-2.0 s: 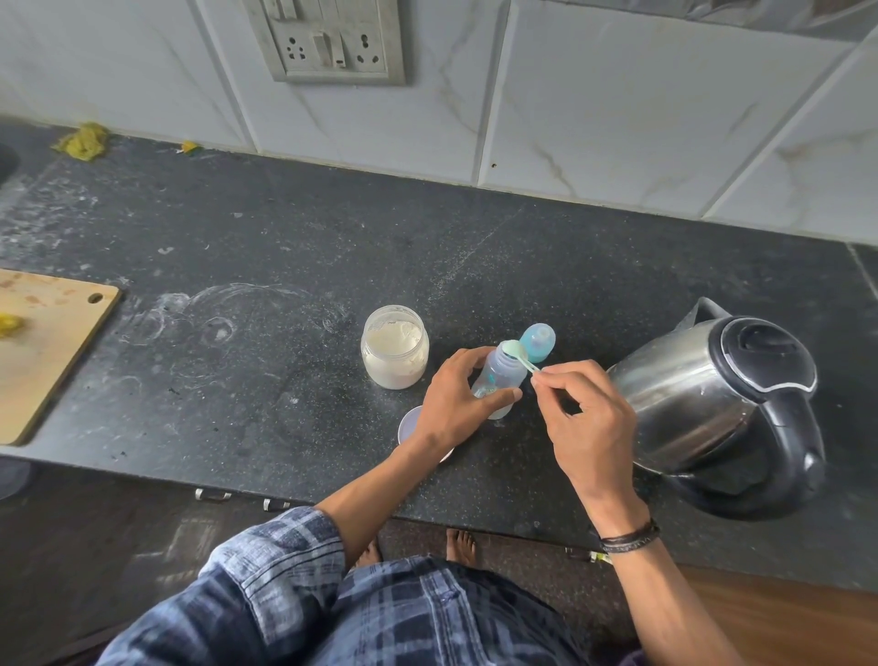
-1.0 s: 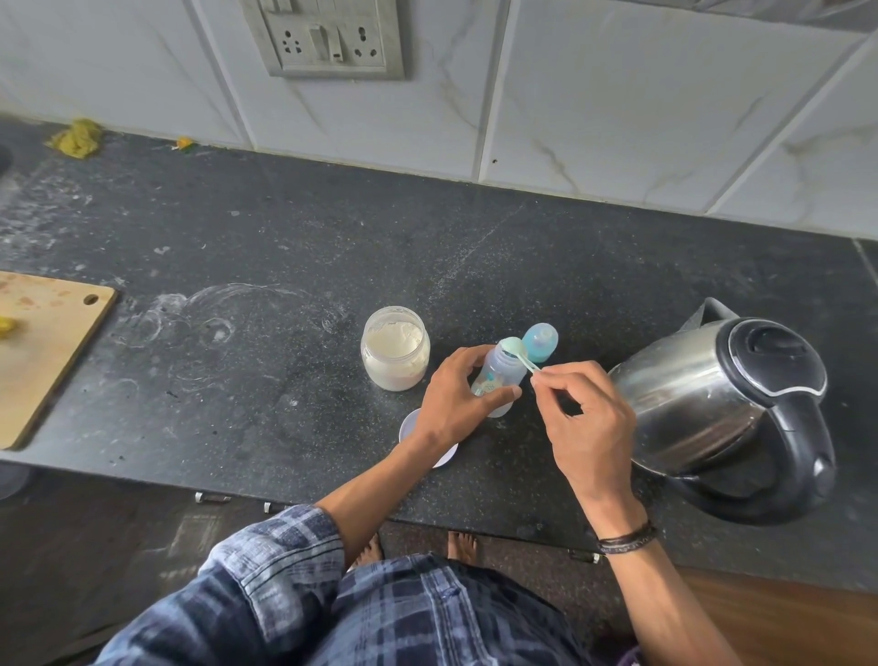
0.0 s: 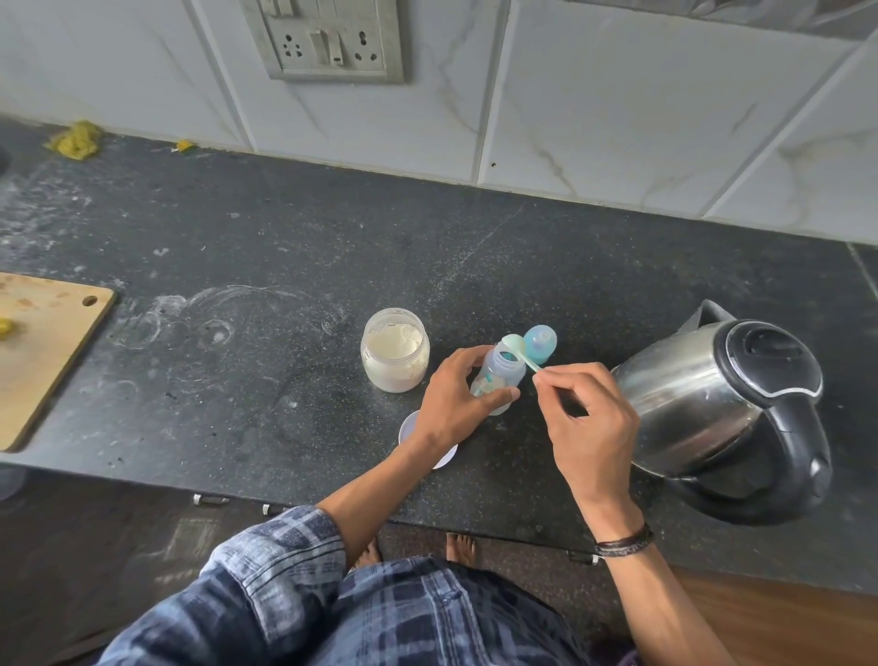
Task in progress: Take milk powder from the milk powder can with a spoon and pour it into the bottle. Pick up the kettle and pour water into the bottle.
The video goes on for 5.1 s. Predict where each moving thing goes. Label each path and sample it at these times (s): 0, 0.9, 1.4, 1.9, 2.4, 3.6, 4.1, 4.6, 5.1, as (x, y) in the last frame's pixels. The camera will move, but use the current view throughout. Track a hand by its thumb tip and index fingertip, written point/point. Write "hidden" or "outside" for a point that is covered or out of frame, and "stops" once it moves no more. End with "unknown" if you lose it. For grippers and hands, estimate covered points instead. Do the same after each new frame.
small mint-green measuring scoop: (524, 356) (542, 348) (534, 344) (491, 313) (402, 338) (409, 344) stops
clear plastic baby bottle: (499, 375) (496, 371) (491, 367) (490, 366) hidden (502, 365) (517, 367) (525, 363) (526, 349)
left hand: (516, 391)/(495, 350) (510, 394)/(499, 351) (507, 387)/(492, 346) (502, 393)/(479, 345) (481, 398)/(461, 363) (520, 387)/(498, 347) (524, 389)/(519, 342) (532, 391)/(530, 343) (542, 375)/(536, 325)
right hand: (546, 381)/(549, 376) (570, 369)/(579, 359) (565, 359)/(572, 349) (524, 325)/(528, 316) (423, 326)/(419, 324) (658, 385)/(656, 391) (731, 421)/(731, 421) (757, 429)/(812, 418) (757, 422)/(819, 421)

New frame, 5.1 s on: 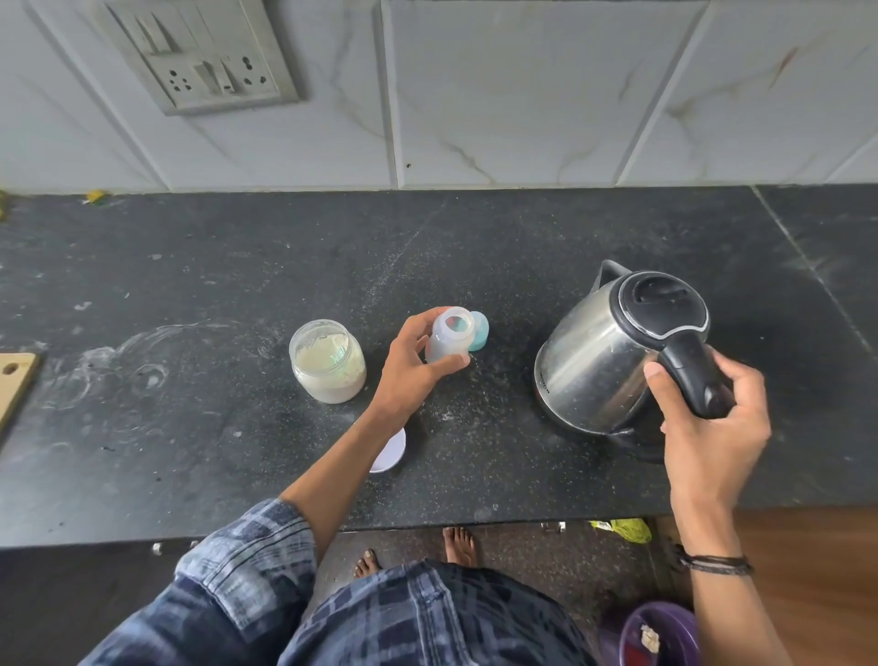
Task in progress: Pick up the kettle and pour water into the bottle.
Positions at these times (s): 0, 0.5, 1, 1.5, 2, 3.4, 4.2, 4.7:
clear plastic baby bottle: (449, 336) (445, 333) (432, 332) (432, 344) (433, 359) stops
steel electric kettle with black handle: (621, 354) (600, 358) (562, 356) (552, 369) (551, 352) (533, 346) stops
left hand: (468, 359)/(454, 312) (466, 352)/(448, 307) (452, 352)/(437, 305) (452, 369)/(436, 322) (456, 384)/(436, 339) (454, 385)/(431, 345) stops
right hand: (654, 365)/(705, 353) (642, 359)/(683, 331) (595, 350)/(618, 306) (566, 349)/(568, 300) (536, 324)/(527, 270) (503, 324)/(476, 267) (497, 316)/(475, 263) (494, 312)/(469, 261)

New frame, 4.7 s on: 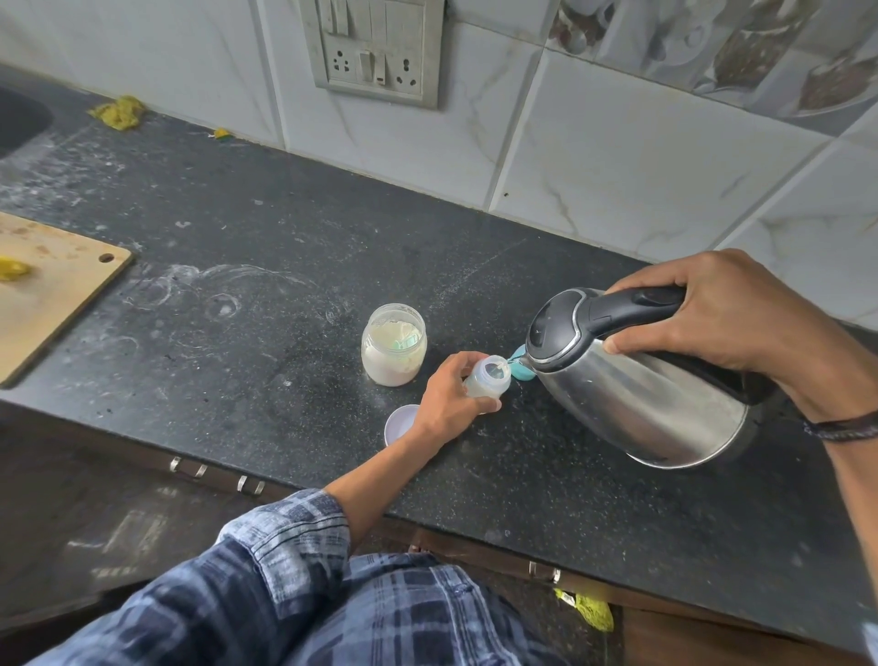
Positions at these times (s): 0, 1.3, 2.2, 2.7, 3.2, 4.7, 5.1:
steel electric kettle with black handle: (630, 380) (634, 378) (644, 375) (651, 372) (653, 373) stops
right hand: (611, 344)/(589, 293) (608, 340)/(591, 288) (615, 336)/(595, 290) (624, 332)/(604, 288) (620, 334)/(607, 291) (627, 330)/(617, 283) (622, 333)/(613, 289)

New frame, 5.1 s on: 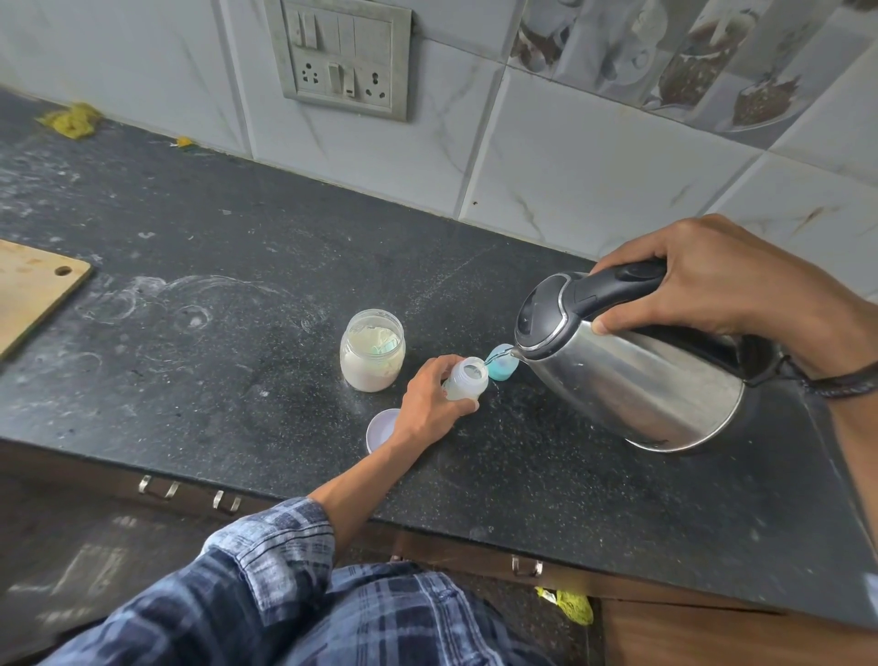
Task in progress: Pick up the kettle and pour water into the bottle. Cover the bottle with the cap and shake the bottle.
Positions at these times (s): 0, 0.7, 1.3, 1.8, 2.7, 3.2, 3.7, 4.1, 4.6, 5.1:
steel electric kettle with black handle: (626, 363) (615, 368) (594, 377) (602, 382) (633, 386) (637, 400) (639, 404) (652, 403) stops
right hand: (591, 326)/(581, 287) (583, 326)/(568, 291) (576, 345)/(568, 297) (645, 345)/(661, 303) (678, 385)/(714, 375) (673, 406)/(705, 400) (669, 416)/(701, 412) (634, 420)/(670, 422) (513, 373)/(508, 337) (516, 353)/(518, 324)

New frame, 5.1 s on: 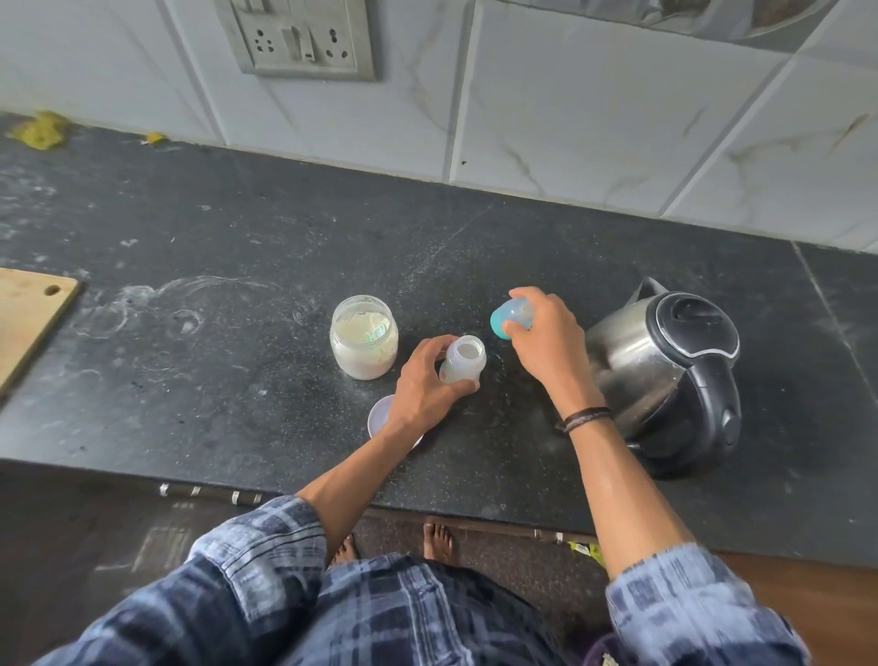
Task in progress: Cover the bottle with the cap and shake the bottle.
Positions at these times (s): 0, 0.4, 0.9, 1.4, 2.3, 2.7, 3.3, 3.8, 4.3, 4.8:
teal bottle cap with clear dome: (510, 319) (487, 334) (470, 344) stops
right hand: (515, 325)/(515, 293) (484, 343)/(485, 308) (463, 353)/(464, 315) (456, 354)/(472, 296) (463, 346)/(470, 319) (458, 339)/(473, 314) (461, 347)/(474, 318) (454, 349)/(480, 306) (460, 356)/(468, 316) (452, 357)/(475, 318)

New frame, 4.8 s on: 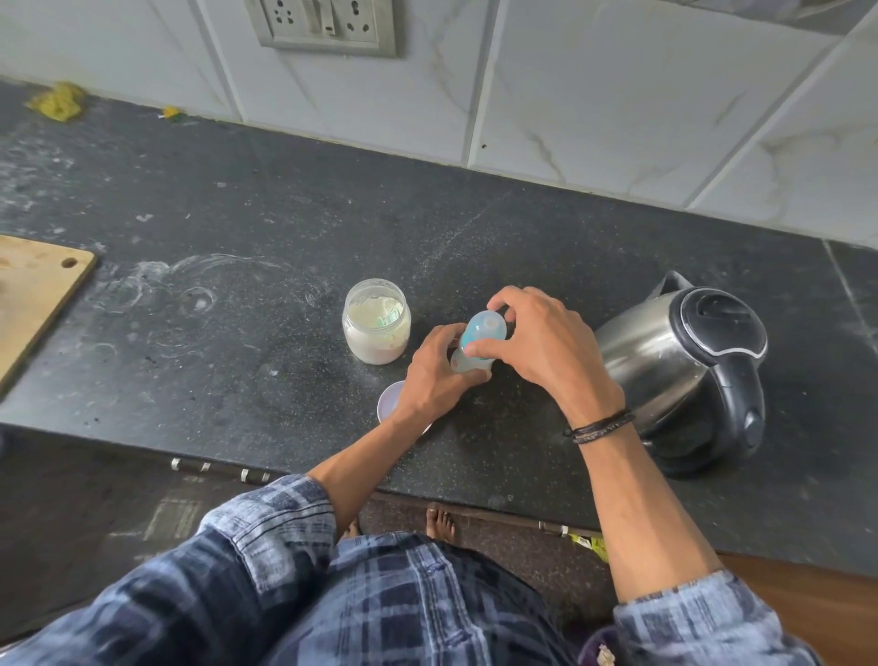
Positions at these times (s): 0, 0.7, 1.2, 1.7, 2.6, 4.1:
clear plastic baby bottle: (471, 360) (469, 359) (464, 359) (465, 358) (464, 359) (509, 313)
teal bottle cap with clear dome: (483, 334) (482, 334) (480, 334) (483, 334) (482, 335) (573, 259)
left hand: (486, 370)/(467, 333) (487, 370)/(468, 333) (490, 367)/(469, 331) (491, 367)/(470, 330) (478, 360)/(475, 335) (443, 382)/(455, 356)
right hand: (466, 345)/(490, 307) (456, 353)/(486, 303) (474, 359)/(481, 298) (465, 360)/(488, 301) (464, 358)/(491, 309) (512, 305)/(603, 220)

